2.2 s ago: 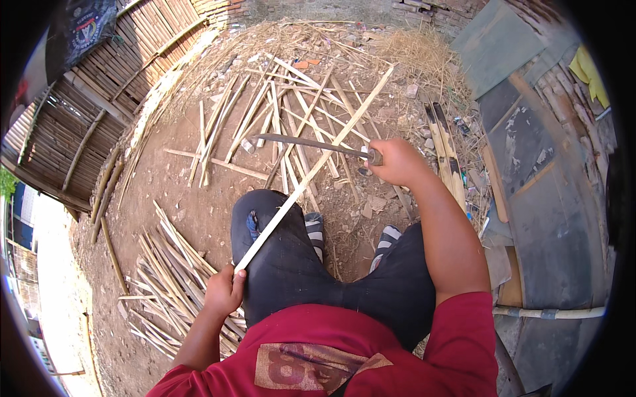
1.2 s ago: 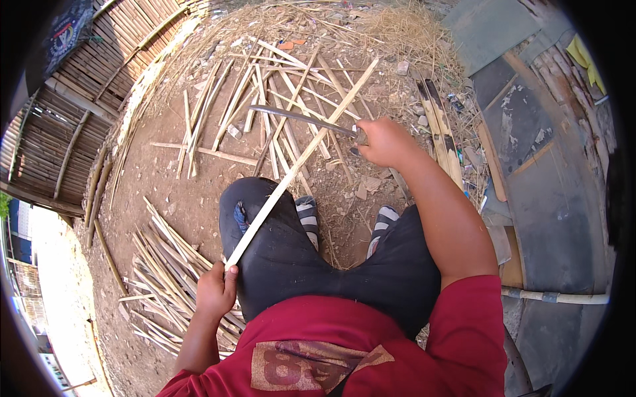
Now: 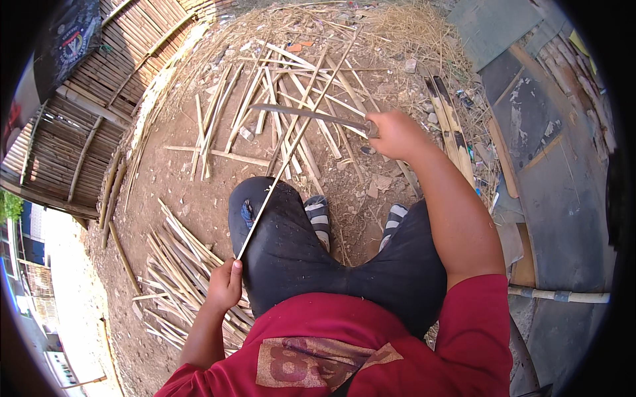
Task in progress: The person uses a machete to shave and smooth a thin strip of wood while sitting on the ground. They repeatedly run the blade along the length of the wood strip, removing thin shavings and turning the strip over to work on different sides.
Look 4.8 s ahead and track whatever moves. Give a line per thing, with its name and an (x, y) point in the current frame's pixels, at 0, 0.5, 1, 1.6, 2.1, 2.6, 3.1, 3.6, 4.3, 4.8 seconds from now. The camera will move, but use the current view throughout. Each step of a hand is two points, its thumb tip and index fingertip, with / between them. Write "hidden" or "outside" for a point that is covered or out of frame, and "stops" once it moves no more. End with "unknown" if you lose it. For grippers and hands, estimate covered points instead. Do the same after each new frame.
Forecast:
machete: (324, 117) (305, 149) (319, 121) (330, 118) (312, 161) (333, 116) (361, 85) (357, 89) (335, 83) (304, 174)
long pale bamboo strip: (293, 148) (296, 153) (307, 153) (309, 162) (311, 157) (313, 155) (313, 162) (312, 163) (314, 162) (300, 162)
left hand: (239, 260)/(237, 274) (241, 264)/(237, 276) (246, 263)/(238, 272) (245, 262)/(232, 272) (243, 264)/(232, 275) (247, 264)/(237, 273) (247, 261)/(236, 270) (245, 262)/(234, 271) (250, 263)/(230, 255) (247, 262)/(238, 269)
right hand: (374, 141)/(366, 120) (365, 151)/(362, 139) (371, 140)/(368, 126) (374, 142)/(375, 129) (363, 155)/(359, 137) (375, 141)/(376, 126) (386, 129)/(390, 114) (384, 129)/(391, 113) (346, 139)/(349, 133) (358, 172)/(353, 155)

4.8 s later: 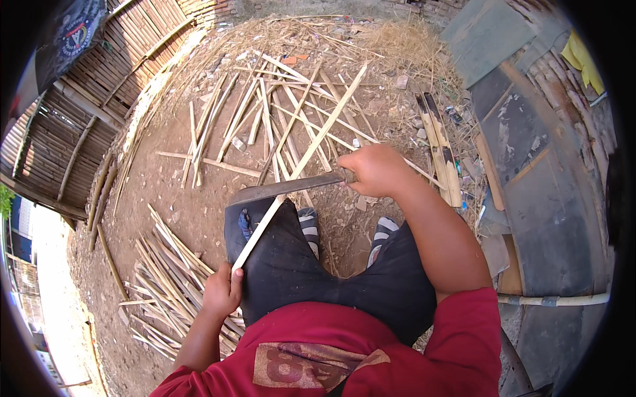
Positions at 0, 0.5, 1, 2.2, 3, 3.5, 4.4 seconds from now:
machete: (300, 185) (345, 120) (332, 128) (303, 177) (302, 176) (326, 134) (380, 106)
long pale bamboo strip: (296, 173) (302, 174) (301, 170) (299, 170) (300, 173) (301, 175) (303, 187)
right hand: (352, 185)/(348, 169) (367, 154)/(372, 139) (365, 154)/(374, 135) (349, 180)/(353, 164) (352, 176)/(351, 160) (367, 160)/(365, 143) (392, 142)/(396, 129)

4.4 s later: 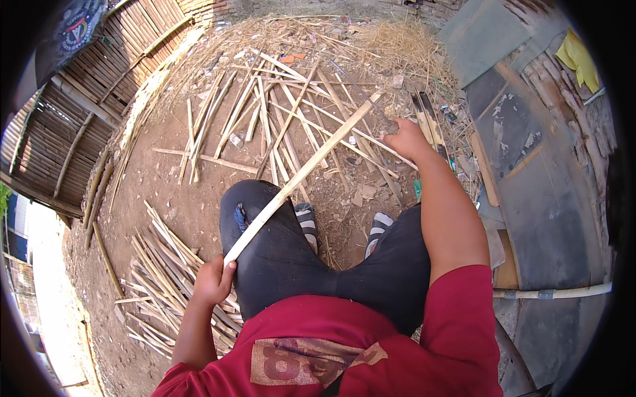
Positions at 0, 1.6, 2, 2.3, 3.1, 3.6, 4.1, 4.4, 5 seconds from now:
machete: (370, 100) (326, 120) (340, 97) (348, 99) (371, 75) (384, 75) (396, 79) (407, 74) (385, 85)
long pale bamboo strip: (296, 180) (292, 165) (292, 163) (291, 170) (298, 158) (295, 160) stops
right hand: (381, 135)/(385, 122) (375, 133)/(377, 119) (373, 130)/(376, 117) (377, 132)/(379, 117) (386, 115)/(402, 102) (385, 118)/(396, 106) (397, 119)/(402, 111) (403, 119)/(409, 113) (396, 130)/(398, 120)

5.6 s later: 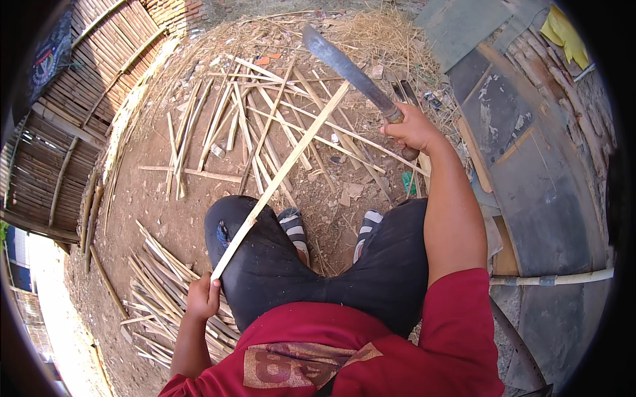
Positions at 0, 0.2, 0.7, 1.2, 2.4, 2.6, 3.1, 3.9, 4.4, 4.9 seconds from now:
machete: (365, 85) (360, 89) (338, 102) (323, 114) (308, 115) (290, 144) (289, 139) (280, 155) (294, 146) (282, 144)
long pale bamboo strip: (278, 179) (278, 178) (276, 176) (273, 178) (270, 173) (268, 174) (260, 175) (264, 177) stops
right hand: (384, 127)/(388, 119) (385, 127)/(389, 119) (376, 137)/(378, 128) (365, 147)/(360, 131) (346, 152)/(341, 132) (343, 162)/(334, 142) (330, 174)/(323, 153) (334, 170)/(324, 153) (336, 166)/(333, 149) (329, 172)/(321, 159)

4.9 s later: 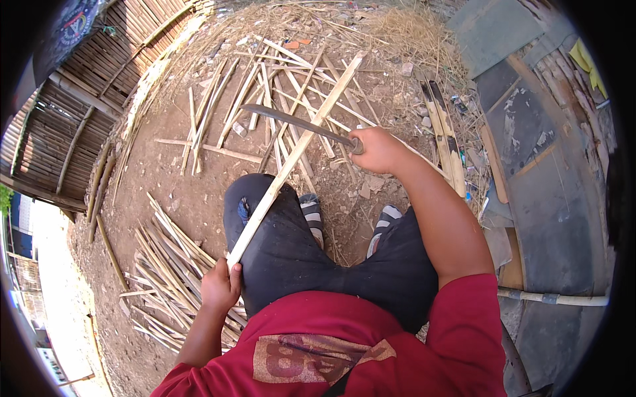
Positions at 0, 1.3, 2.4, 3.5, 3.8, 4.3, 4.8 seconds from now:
machete: (312, 127) (334, 102) (381, 95) (323, 134) (330, 120) (315, 133) (333, 96)
long pale bamboo strip: (290, 163) (298, 161) (303, 172) (293, 160) (286, 162) (290, 168) (308, 124)
left hand: (238, 265)/(227, 270) (228, 263)/(220, 270) (226, 259)/(215, 267) (228, 265)/(230, 274) (229, 263)/(229, 273) (230, 263)/(221, 276) (248, 231)/(246, 246)
right hand: (357, 161)/(350, 147) (371, 144)/(373, 123) (408, 127)/(412, 111) (369, 156)/(372, 136) (365, 153)/(366, 138) (355, 159)/(357, 141) (370, 136)/(380, 119)

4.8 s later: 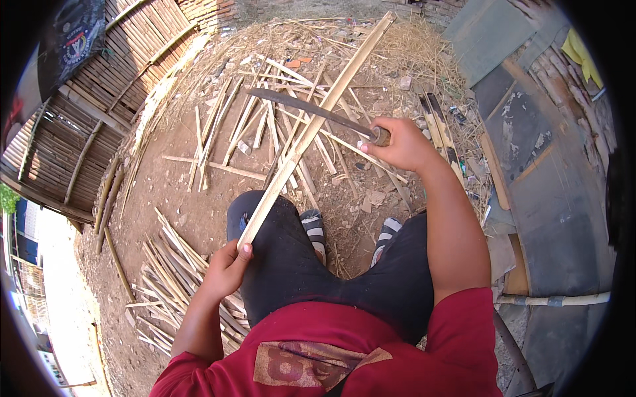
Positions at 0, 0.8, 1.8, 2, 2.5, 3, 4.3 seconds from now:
machete: (326, 114) (338, 88) (322, 113) (311, 142) (288, 148) (316, 98) (330, 85)
long pale bamboo strip: (304, 142) (329, 122) (310, 108) (296, 106) (307, 103) (312, 104) (310, 109)
left hand: (249, 243)/(248, 257) (280, 235)/(283, 238) (276, 237)/(275, 241) (265, 227)/(267, 235) (263, 205)/(268, 223) (271, 197)/(274, 213) (272, 206)/(275, 223)
right hand: (362, 150)/(372, 134) (362, 138)/(373, 126) (368, 156)/(372, 133) (375, 160)/(375, 139) (341, 135)/(345, 124) (360, 132)/(357, 116) (368, 128)/(365, 113)

